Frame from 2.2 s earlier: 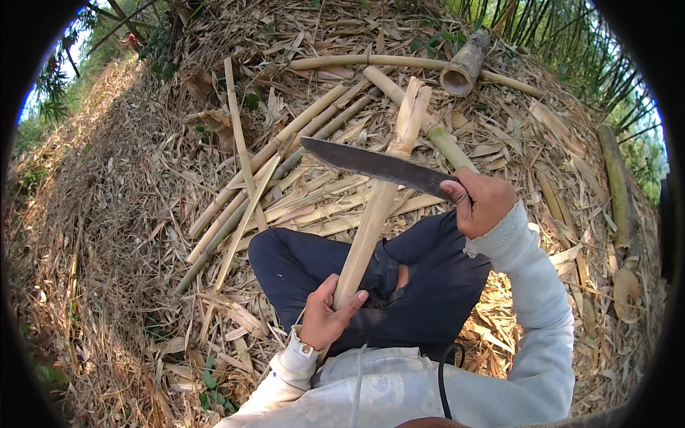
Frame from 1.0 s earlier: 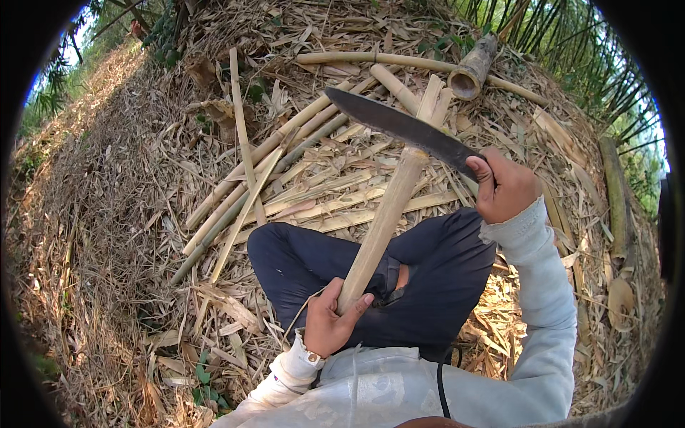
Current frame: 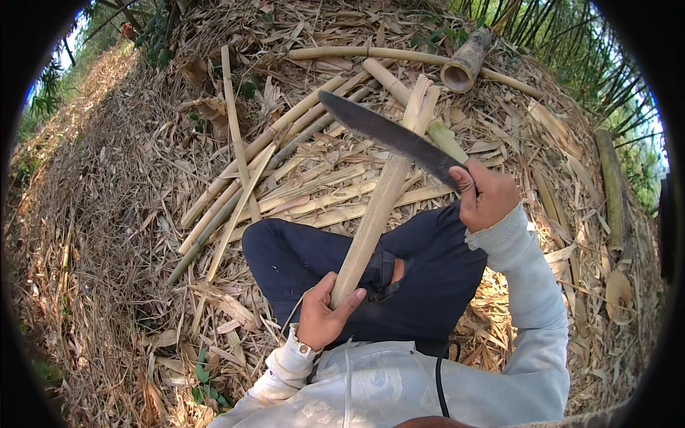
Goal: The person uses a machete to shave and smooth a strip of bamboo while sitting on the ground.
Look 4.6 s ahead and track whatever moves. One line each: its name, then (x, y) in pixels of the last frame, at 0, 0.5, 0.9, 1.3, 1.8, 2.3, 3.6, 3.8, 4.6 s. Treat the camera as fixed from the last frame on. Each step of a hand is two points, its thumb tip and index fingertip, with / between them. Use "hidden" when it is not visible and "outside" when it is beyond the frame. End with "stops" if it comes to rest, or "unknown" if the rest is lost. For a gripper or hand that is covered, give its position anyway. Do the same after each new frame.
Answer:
dark-bladed machete: (401, 139) (420, 109) (400, 138) (378, 186) (437, 94) (429, 110) (406, 139) stops
wide pale bamboo strip with a notched end: (383, 198) (379, 190) (376, 194) (375, 190) (381, 195) (381, 194) (367, 199) (368, 196) (364, 204)
left hand: (365, 292)/(354, 293) (360, 289)/(350, 286) (355, 287)/(341, 292) (353, 283)/(338, 289) (358, 286)/(346, 284) (354, 287)/(343, 286) (343, 286)/(331, 292) (346, 286)/(335, 293) (343, 286)/(329, 295)
right hand: (454, 170)/(469, 180) (464, 154)/(476, 166) (458, 164)/(474, 178) (444, 186)/(461, 191) (476, 143)/(487, 153) (481, 141)/(489, 153) (452, 159)/(466, 172) (457, 150)/(465, 168) (451, 158)/(466, 173)

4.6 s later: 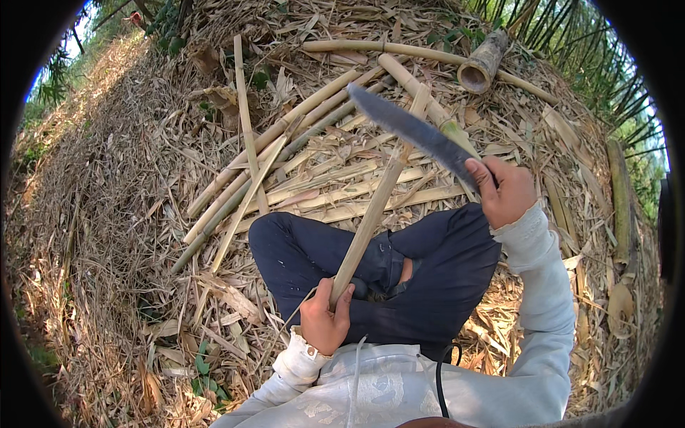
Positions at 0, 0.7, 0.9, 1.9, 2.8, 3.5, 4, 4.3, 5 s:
dark-bladed machete: (423, 136) (451, 104) (388, 188) (383, 196) (425, 117) (449, 100) (407, 158) (393, 179) (407, 159)
left hand: (351, 283)/(336, 292) (350, 279)/(337, 282) (352, 282)/(339, 286) (350, 285)/(339, 285) (348, 287)/(336, 291) (356, 295)/(346, 296) (356, 299)/(347, 297) (355, 294)/(340, 301) (349, 289)/(343, 286)
right hand: (470, 162)/(483, 178) (490, 146)/(491, 165) (442, 194)/(458, 199) (444, 194)/(454, 198) (465, 159)/(472, 177) (486, 153)/(494, 172) (462, 180)/(470, 187) (450, 186)/(465, 193) (430, 216)/(443, 211)

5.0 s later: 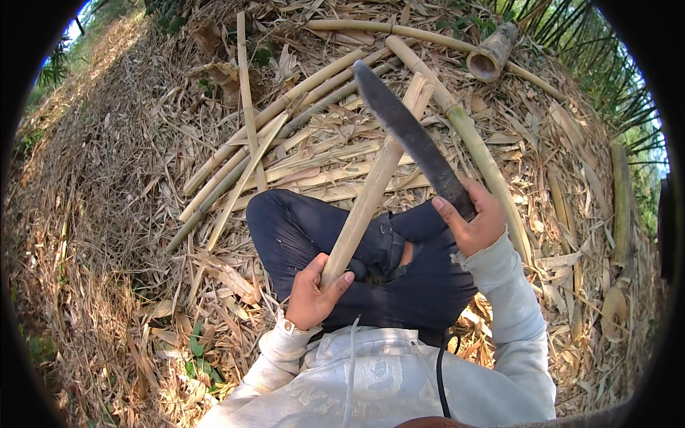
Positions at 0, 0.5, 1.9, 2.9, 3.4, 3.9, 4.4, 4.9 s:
dark-bladed machete: (415, 141) (366, 257) (385, 192) (398, 172) (414, 152) (408, 191) (407, 139) (399, 147)
wide pale bamboo strip with a notched end: (375, 184) (386, 188) (390, 196) (388, 189) (392, 190) (390, 187) stops
left hand: (350, 273)/(344, 271) (347, 266)/(357, 277) (349, 276)/(354, 285) (347, 272)/(352, 280) (350, 272)/(357, 285) (346, 275)/(355, 286) unknown
right hand: (437, 201)/(450, 197) (377, 266)/(405, 238) (401, 213)/(438, 210) (414, 187)/(452, 191) (425, 179)/(465, 176) (418, 205)/(458, 191) (431, 170)/(455, 180) (425, 185)/(453, 185)

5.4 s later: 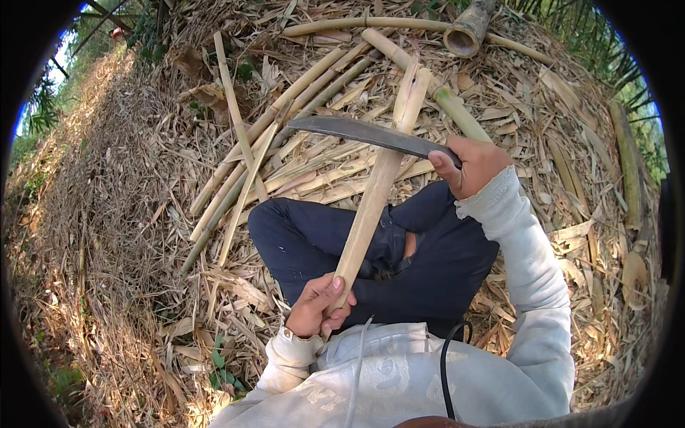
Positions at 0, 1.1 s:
dark-bladed machete: (385, 137) (357, 249)
left hand: (336, 280)/(351, 306) (350, 297)/(364, 292)
right hand: (423, 159)/(459, 165) (378, 267)/(414, 231)

